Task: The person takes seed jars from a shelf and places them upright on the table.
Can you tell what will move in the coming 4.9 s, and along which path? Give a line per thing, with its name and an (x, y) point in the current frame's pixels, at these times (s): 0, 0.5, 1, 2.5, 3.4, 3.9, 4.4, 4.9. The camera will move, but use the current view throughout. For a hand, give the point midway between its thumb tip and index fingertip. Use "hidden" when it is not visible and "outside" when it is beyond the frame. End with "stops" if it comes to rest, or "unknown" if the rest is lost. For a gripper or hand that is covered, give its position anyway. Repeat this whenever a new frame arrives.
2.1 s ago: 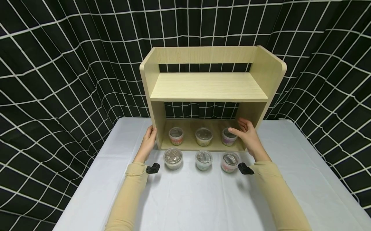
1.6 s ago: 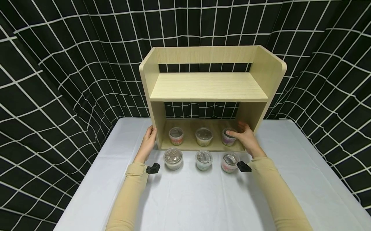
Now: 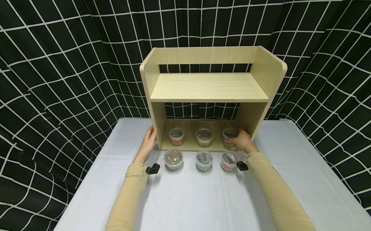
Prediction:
small clear seed jar with purple label: (230, 137) (230, 134) (228, 132) (208, 145) (189, 164) (179, 173) (173, 177) (172, 179)
right hand: (235, 135) (234, 132) (231, 130) (212, 144) (192, 163) (182, 171) (176, 176) (174, 178)

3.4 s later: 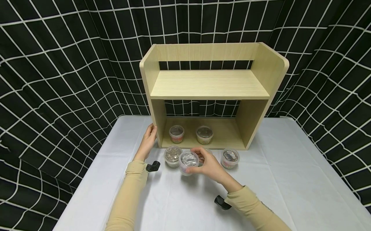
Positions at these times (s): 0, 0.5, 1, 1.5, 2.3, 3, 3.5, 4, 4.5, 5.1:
small clear seed jar with purple label: (189, 162) (180, 171) (174, 175) (172, 176) stops
right hand: (192, 161) (183, 169) (177, 174) (175, 176) (174, 176) (181, 167) (191, 146) (200, 132) (206, 124) (207, 123)

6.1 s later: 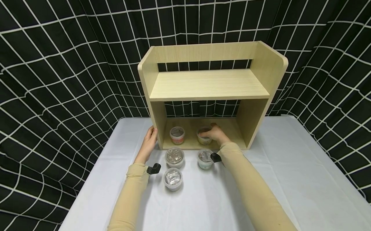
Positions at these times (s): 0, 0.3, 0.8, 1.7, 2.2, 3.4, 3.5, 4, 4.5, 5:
wide clear seed jar with yellowish label: (204, 136) (204, 136) (204, 135) (206, 132) (207, 130) (209, 148) (209, 150) (210, 164) (209, 174) (209, 177)
right hand: (209, 129) (208, 130) (207, 133) (210, 127) (212, 127) (213, 144) (213, 146) (213, 162) (212, 171) (211, 174)

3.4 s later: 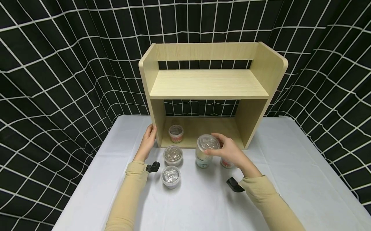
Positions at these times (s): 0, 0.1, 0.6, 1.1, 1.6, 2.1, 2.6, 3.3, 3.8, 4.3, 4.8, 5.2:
wide clear seed jar with yellowish label: (208, 146) (208, 148) (209, 162) (208, 172) (207, 175) (205, 176) stops
right hand: (212, 143) (212, 145) (212, 160) (211, 169) (209, 173) (207, 175) (207, 175) (215, 155) (203, 133) (193, 127) (186, 123) (185, 126)

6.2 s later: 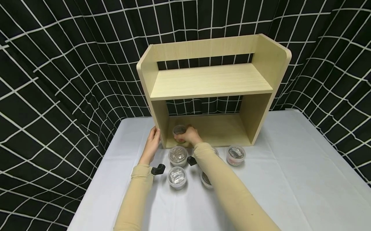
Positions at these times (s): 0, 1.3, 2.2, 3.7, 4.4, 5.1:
small clear seed jar with red label: (180, 133) (182, 129) (196, 125) (228, 145) (241, 166) (242, 173)
right hand: (184, 133) (185, 128) (198, 123) (235, 144) (247, 164) (248, 172)

